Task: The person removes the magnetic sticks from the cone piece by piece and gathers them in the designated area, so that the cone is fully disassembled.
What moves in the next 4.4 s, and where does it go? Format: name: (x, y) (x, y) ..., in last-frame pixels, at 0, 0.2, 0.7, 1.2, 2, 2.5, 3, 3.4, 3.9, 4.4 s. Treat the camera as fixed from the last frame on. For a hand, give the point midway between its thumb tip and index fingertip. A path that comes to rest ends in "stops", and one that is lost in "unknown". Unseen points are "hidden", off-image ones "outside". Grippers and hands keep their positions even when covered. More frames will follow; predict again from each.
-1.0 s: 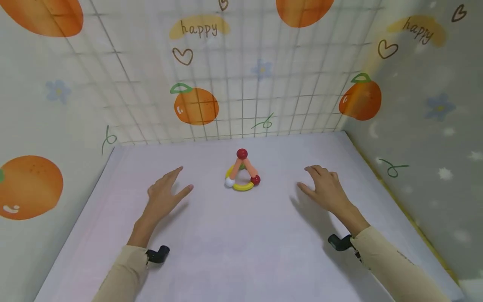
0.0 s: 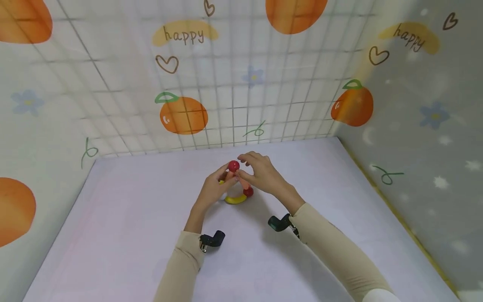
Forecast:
red magnetic ball: (234, 166) (234, 166) (232, 169) (246, 158) (271, 178) (271, 185) hidden hidden hidden hidden
straight pink magnetic stick: (244, 184) (244, 184) (244, 184) (244, 184) (244, 184) (244, 184) (244, 184) (241, 178) (253, 178) (261, 184)
left hand: (234, 169) (234, 169) (234, 173) (236, 172) (236, 172) (236, 173) (236, 174) (234, 173) (230, 173) (225, 171)
right hand: (236, 167) (230, 167) (229, 170) (242, 159) (268, 178) (268, 183) (254, 169) (238, 171) (253, 172) (265, 182)

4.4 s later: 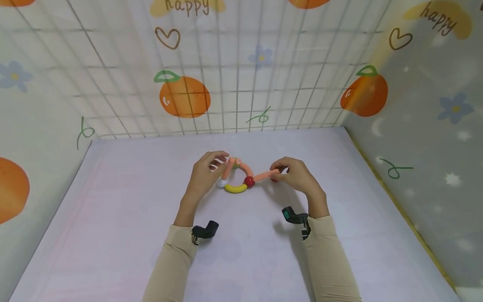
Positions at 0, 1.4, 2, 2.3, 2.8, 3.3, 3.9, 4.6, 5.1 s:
straight pink magnetic stick: (238, 162) (238, 162) (238, 162) (238, 162) (238, 162) (230, 172) (240, 156) (280, 163) (280, 171)
straight pink magnetic stick: (266, 175) (261, 185) (261, 188) stops
straight pink magnetic stick: (227, 169) (198, 182) (199, 194) (194, 195) stops
left hand: (227, 160) (190, 181) (190, 192) (208, 172) (230, 166) stops
right hand: (269, 173) (266, 187) (265, 189) (260, 175) (235, 166) (228, 174) (247, 157) (287, 158) (288, 166)

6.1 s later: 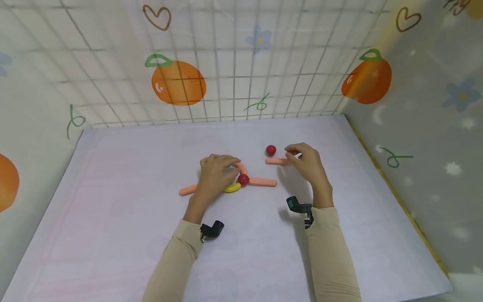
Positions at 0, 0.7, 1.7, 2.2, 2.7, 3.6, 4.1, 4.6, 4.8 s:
straight pink magnetic stick: (189, 190) (189, 190) (189, 190) (189, 190) (189, 190) (203, 179) (199, 172) stops
green magnetic ball: (227, 159) (227, 159) (229, 159) (231, 160) (230, 160) (242, 160) (238, 158) stops
left hand: (237, 165) (242, 178) (243, 180) (244, 180) (244, 180) (249, 183) (243, 181) stops
right hand: (284, 152) (261, 177) (267, 185) (269, 185) (269, 185) (276, 182) (273, 180) (268, 180) (276, 177)

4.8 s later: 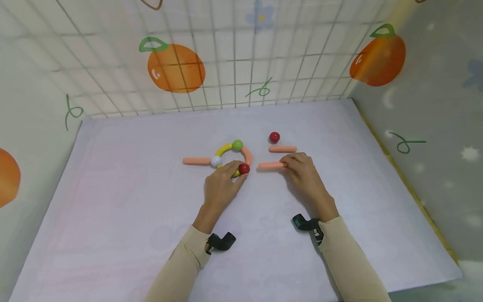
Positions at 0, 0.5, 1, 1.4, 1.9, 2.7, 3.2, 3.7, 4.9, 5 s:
straight pink magnetic stick: (272, 166) (282, 157) stops
straight pink magnetic stick: (197, 160) (197, 160) (197, 160) (206, 160) hidden hidden (237, 196) (246, 185) (253, 171) (253, 171)
yellow and pink magnetic ring with balls: (232, 160) (231, 159) (232, 159) (233, 158) (234, 158) (229, 153) (231, 162) (228, 158) (222, 155) (223, 155)
green magnetic ball: (237, 145) (235, 145) (237, 145) (237, 145) (238, 144) (226, 138) (215, 155) (211, 156) (208, 162) (209, 162)
left hand: (244, 170) (242, 169) (241, 166) (213, 157) (216, 159) (217, 158) (225, 168) (228, 171) (236, 160) (236, 160)
right hand: (279, 167) (289, 159) (293, 156) (296, 156) (296, 156) (296, 157) (296, 157) (297, 156) (255, 177) (256, 177)

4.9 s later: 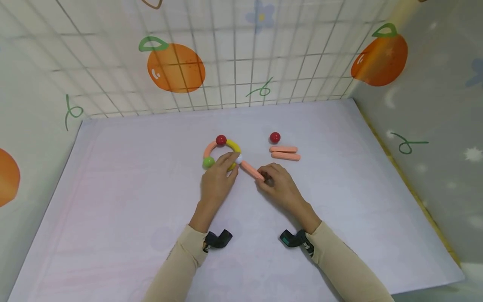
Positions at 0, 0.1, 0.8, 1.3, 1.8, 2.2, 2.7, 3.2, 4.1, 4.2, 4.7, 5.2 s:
straight pink magnetic stick: (253, 171) (253, 171) (255, 170) (271, 166) (282, 161) (282, 162) (282, 163) stops
yellow and pink magnetic ring with balls: (222, 155) (223, 155) (222, 156) (221, 156) (222, 156) (222, 157) (221, 157) (220, 158) (223, 159) (224, 159) (234, 159) (236, 159)
green magnetic ball: (208, 162) (208, 163) (208, 162) (206, 161) (206, 161) (207, 162) (206, 162) (205, 163) (208, 164) (209, 165) (237, 173) (241, 171)
left hand: (236, 160) (237, 160) (237, 160) (236, 160) (236, 160) (236, 160) (235, 160) (234, 159) (209, 166) (211, 165) (221, 168) (224, 170)
right hand: (256, 178) (256, 178) (261, 175) (276, 169) (290, 163) (290, 163) (292, 163) (292, 164) (287, 166) (285, 167) (280, 170) (266, 171)

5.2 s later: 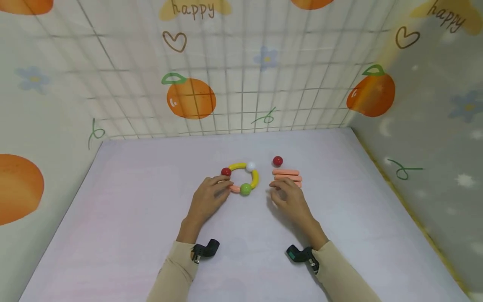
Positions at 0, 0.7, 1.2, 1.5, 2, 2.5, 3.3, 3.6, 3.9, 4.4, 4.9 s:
green magnetic ball: (245, 189) (244, 188) (245, 189) (246, 190) (249, 190) (247, 190) (247, 191) (245, 189) (246, 190) (250, 190) (272, 186)
left hand: (230, 187) (223, 176) stops
right hand: (269, 189) (242, 189) (243, 189) (244, 190) (246, 191) (245, 192) (244, 192) (243, 191) (244, 191) (247, 192) (268, 187)

